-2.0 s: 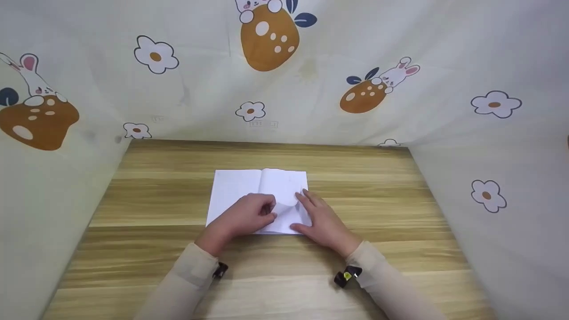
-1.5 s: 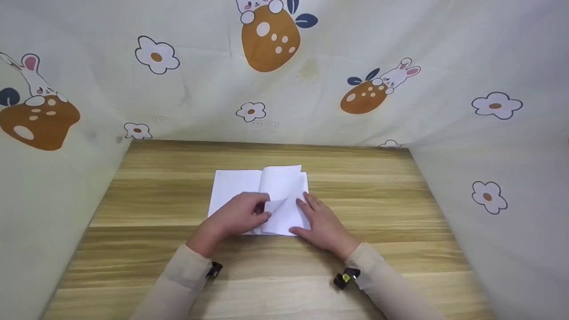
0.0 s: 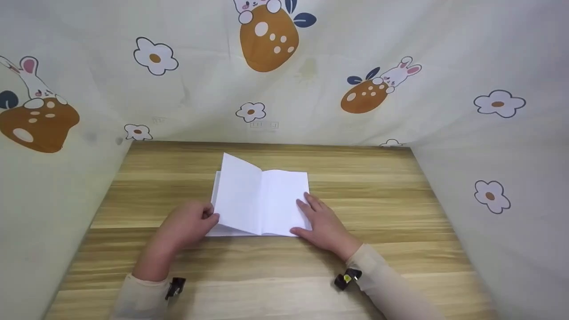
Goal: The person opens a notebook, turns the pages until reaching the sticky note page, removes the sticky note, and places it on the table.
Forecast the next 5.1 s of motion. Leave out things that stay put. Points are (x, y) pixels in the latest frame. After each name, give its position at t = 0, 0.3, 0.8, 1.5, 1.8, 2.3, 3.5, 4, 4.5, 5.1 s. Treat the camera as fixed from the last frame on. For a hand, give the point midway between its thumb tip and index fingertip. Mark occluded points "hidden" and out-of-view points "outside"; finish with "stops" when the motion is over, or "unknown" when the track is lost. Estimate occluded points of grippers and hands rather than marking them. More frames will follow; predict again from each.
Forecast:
left hand: (209, 223) (204, 230) (201, 236) (240, 210) (254, 211) unknown
right hand: (291, 217) (291, 217) (291, 217) (291, 217) (291, 217) (291, 217) (292, 231) (297, 230) (294, 221) (292, 217)

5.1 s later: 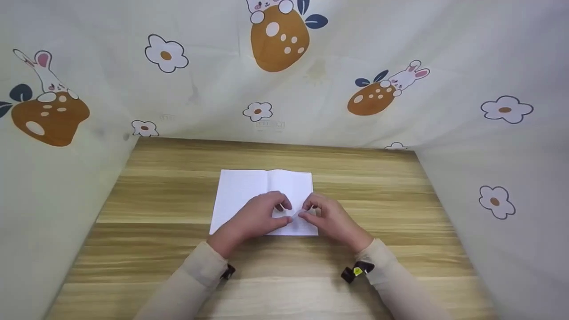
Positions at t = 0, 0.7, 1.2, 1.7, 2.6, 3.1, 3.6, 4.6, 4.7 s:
left hand: (287, 216) (287, 219) (280, 216) (277, 215) (241, 214) (224, 218) (210, 231) (247, 207) (259, 206)
right hand: (297, 217) (297, 207) (306, 203) (297, 210) (294, 217) unknown

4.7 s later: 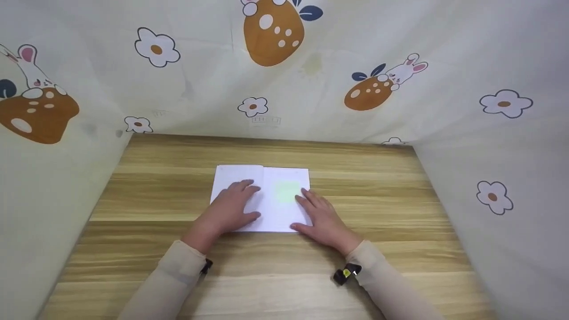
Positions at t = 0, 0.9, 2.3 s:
right hand: (290, 213) (290, 212) (274, 193)

